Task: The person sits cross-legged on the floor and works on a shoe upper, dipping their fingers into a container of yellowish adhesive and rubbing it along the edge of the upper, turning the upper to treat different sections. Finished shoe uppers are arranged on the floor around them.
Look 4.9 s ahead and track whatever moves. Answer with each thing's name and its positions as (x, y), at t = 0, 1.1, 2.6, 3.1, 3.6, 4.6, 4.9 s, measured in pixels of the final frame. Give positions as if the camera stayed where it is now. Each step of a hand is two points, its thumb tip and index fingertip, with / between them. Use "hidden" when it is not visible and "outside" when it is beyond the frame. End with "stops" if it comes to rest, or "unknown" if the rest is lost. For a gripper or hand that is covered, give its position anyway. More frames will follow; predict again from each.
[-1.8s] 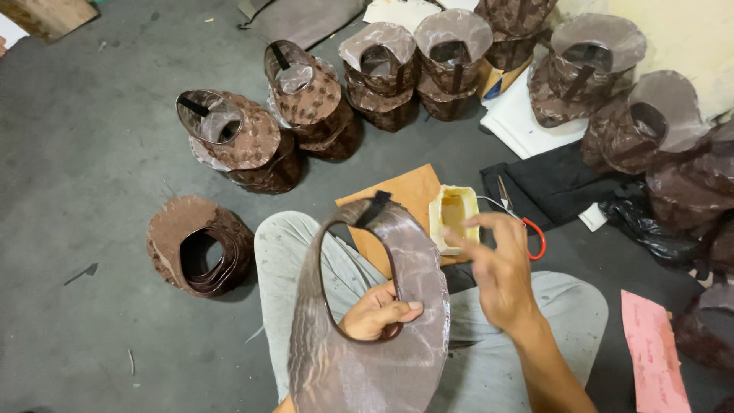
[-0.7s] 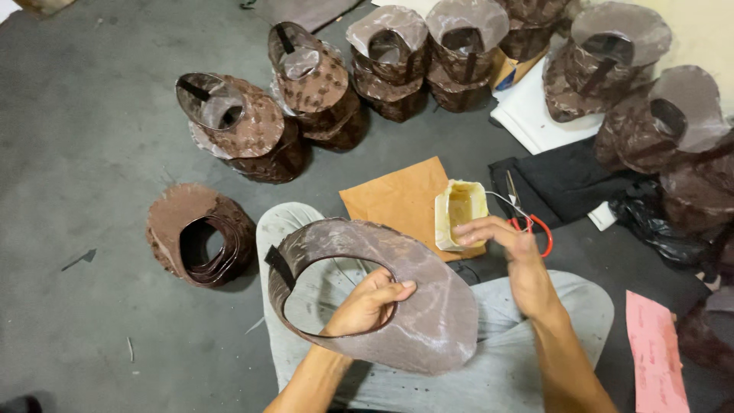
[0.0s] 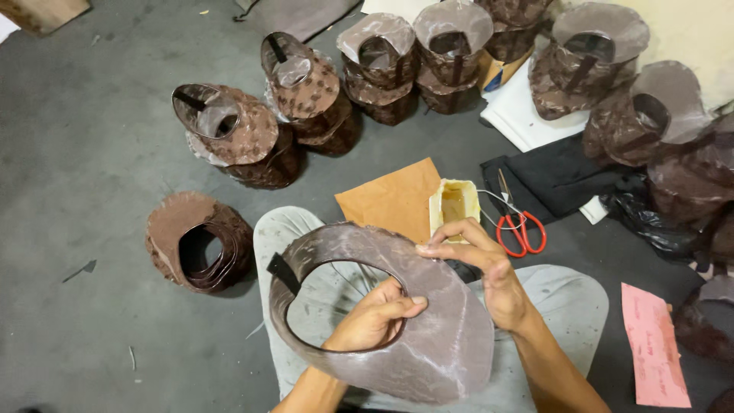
brown shoe upper with grey lining and black heel tab: (407, 321) (365, 303) (373, 302) (368, 301) (349, 300) (365, 306) (355, 297)
left hand: (420, 301)/(433, 279) (388, 291)/(396, 278) (386, 290)/(405, 279) (372, 286)/(389, 270) (377, 277)/(389, 268) (394, 284)/(407, 268) (385, 274)/(399, 261)
right hand: (511, 271)/(430, 258) (441, 209)/(444, 202) (544, 255)/(450, 267) (520, 276)/(440, 255) (419, 219)/(437, 182) (513, 285)/(438, 255) (505, 299)/(442, 258)

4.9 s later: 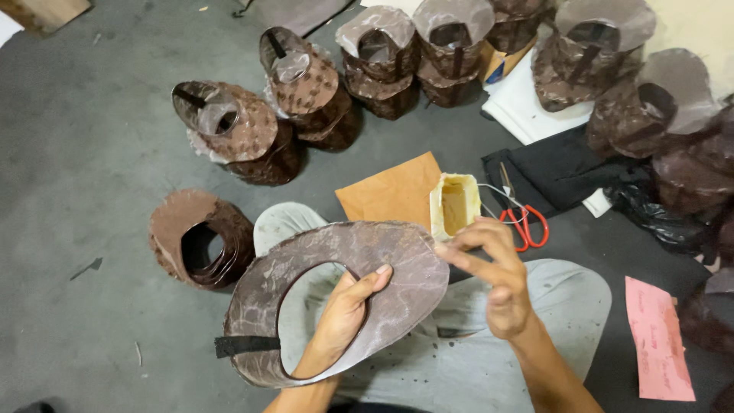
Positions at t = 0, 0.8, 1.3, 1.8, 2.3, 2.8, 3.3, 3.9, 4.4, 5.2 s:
brown shoe upper with grey lining and black heel tab: (356, 293) (349, 292) (348, 292) (351, 288) (350, 284) (346, 280) (360, 281) (343, 263) (330, 260) (359, 267)
left hand: (385, 269)/(399, 257) (375, 273)/(381, 248) (379, 272)/(388, 247) (377, 266)/(379, 238) (377, 266)/(378, 240) (377, 281)/(384, 265) (395, 268)/(397, 262) (363, 242)/(361, 263) (379, 271)/(384, 263) (416, 272)/(416, 256)
right hand: (504, 293)/(442, 253) (466, 220)/(471, 244) (521, 268)/(440, 254) (469, 305)/(434, 258) (457, 242)/(434, 228) (438, 215)/(455, 212) (516, 277)/(434, 250) (488, 272)/(430, 262) (444, 209)/(456, 208) (532, 298)/(445, 263)

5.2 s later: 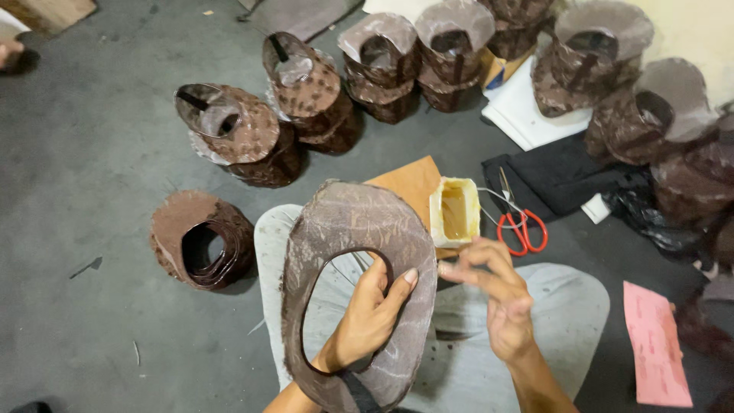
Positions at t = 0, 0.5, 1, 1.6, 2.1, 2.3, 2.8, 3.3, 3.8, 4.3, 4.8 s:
brown shoe upper with grey lining and black heel tab: (359, 270) (361, 257) (357, 251) (372, 253) (373, 254) (364, 240) (374, 248) (352, 237) (396, 227) (380, 40) (378, 43)
left hand: (416, 276)/(416, 259) (397, 262)/(394, 245) (387, 265)/(379, 255) (399, 265)/(384, 269) (399, 260)/(388, 267) (390, 252)/(383, 255) (395, 253)/(387, 246) (399, 228)/(381, 204) (373, 197)/(399, 202) (380, 13)/outside (393, 10)/outside
right hand: (531, 302)/(445, 267) (491, 301)/(435, 284) (445, 214)/(459, 216) (506, 321)/(435, 278) (471, 346)/(438, 272) (464, 371)/(427, 297) (504, 374)/(434, 301) (405, 337)/(515, 272) (466, 302)/(573, 258) (506, 254)/(562, 220) (498, 268)/(545, 239)

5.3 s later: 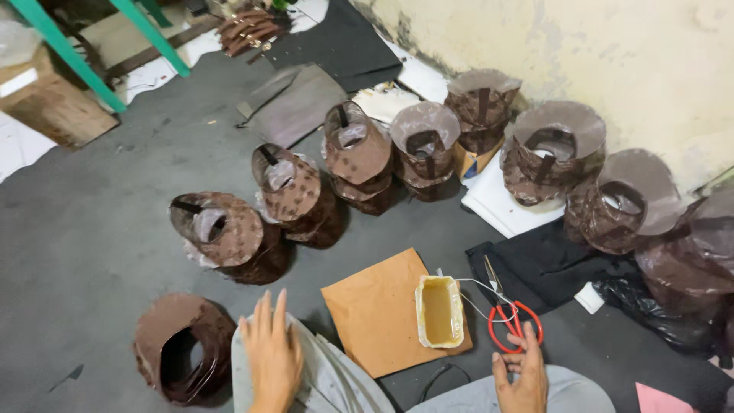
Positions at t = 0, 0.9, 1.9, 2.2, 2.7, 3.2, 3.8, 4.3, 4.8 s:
plain brown shoe upper with grey lining and black heel tab: (179, 338) (179, 338) (179, 338) (202, 336) (208, 369) (76, 374) (358, 280) (379, 301) (366, 293)
nested stack of brown shoe uppers: (186, 351) (186, 351) (186, 351) (212, 348) (223, 366) (205, 352) stops
left hand: (293, 324)/(281, 287) (316, 340)/(358, 317) (185, 360)/(164, 392) (210, 357)/(179, 356) (200, 395)/(190, 392) (183, 384)/(178, 357) (401, 315)/(400, 299) (388, 306)/(398, 303) (386, 309)/(395, 294)
right hand: (491, 348)/(531, 311) (497, 349)/(550, 315) (494, 304)/(533, 282) (495, 309)/(530, 287) (490, 317)/(521, 290) (486, 317)/(516, 291) (490, 317)/(519, 283) (419, 316)/(434, 296) (452, 330)/(462, 331)

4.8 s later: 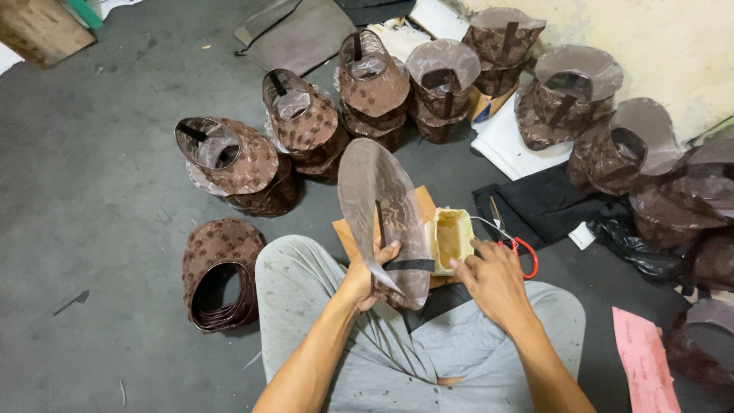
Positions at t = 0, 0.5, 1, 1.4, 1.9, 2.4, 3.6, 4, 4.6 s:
plain brown shoe upper with grey lining and black heel tab: (383, 224) (404, 253) (402, 249) (400, 253) (397, 222) (378, 252) (381, 274) (381, 286) (385, 293)
left hand: (398, 241)/(406, 229) (401, 246)/(408, 239) (398, 246)/(406, 242) (399, 245)/(408, 245) (410, 258)/(408, 237) (412, 259)/(396, 214) (394, 242)/(390, 222) (375, 227)/(389, 224) (378, 230)/(395, 228)
right hand: (458, 262)/(465, 264) (469, 264)/(432, 238) (446, 282)/(430, 250) (438, 284)/(428, 257) (432, 235)/(444, 227) (477, 247)/(457, 250) (449, 280)/(430, 268) (429, 246)/(454, 243) (464, 248)/(418, 235)

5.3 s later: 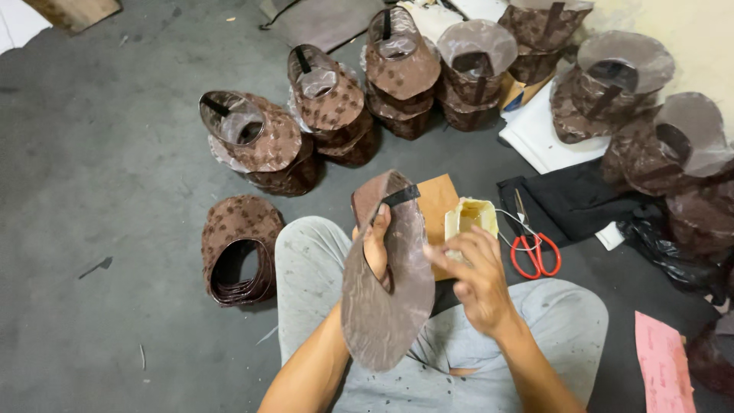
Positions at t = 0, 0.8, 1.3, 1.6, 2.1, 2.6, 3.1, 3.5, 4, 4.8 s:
plain brown shoe upper with grey lining and black heel tab: (388, 273) (402, 276) (404, 248) (400, 247) (400, 257) (392, 255) (389, 251) (389, 251) (400, 247) (406, 259)
left hand: (382, 211)/(402, 213) (383, 208)/(393, 198) (431, 234)/(436, 242) (431, 230)/(438, 236) (435, 243)/(446, 234) (429, 238)/(437, 237) (426, 233)/(429, 243) (422, 232)/(431, 239) (431, 253)/(430, 254) (426, 255)/(442, 251)
right hand: (460, 287)/(428, 248) (451, 278)/(469, 227) (452, 229)/(464, 213) (474, 241)/(489, 249) (505, 238)/(449, 220) (491, 252)/(453, 226) (484, 257)/(449, 228) (477, 258)/(447, 226) (465, 228)/(473, 207) (542, 220)/(459, 229)

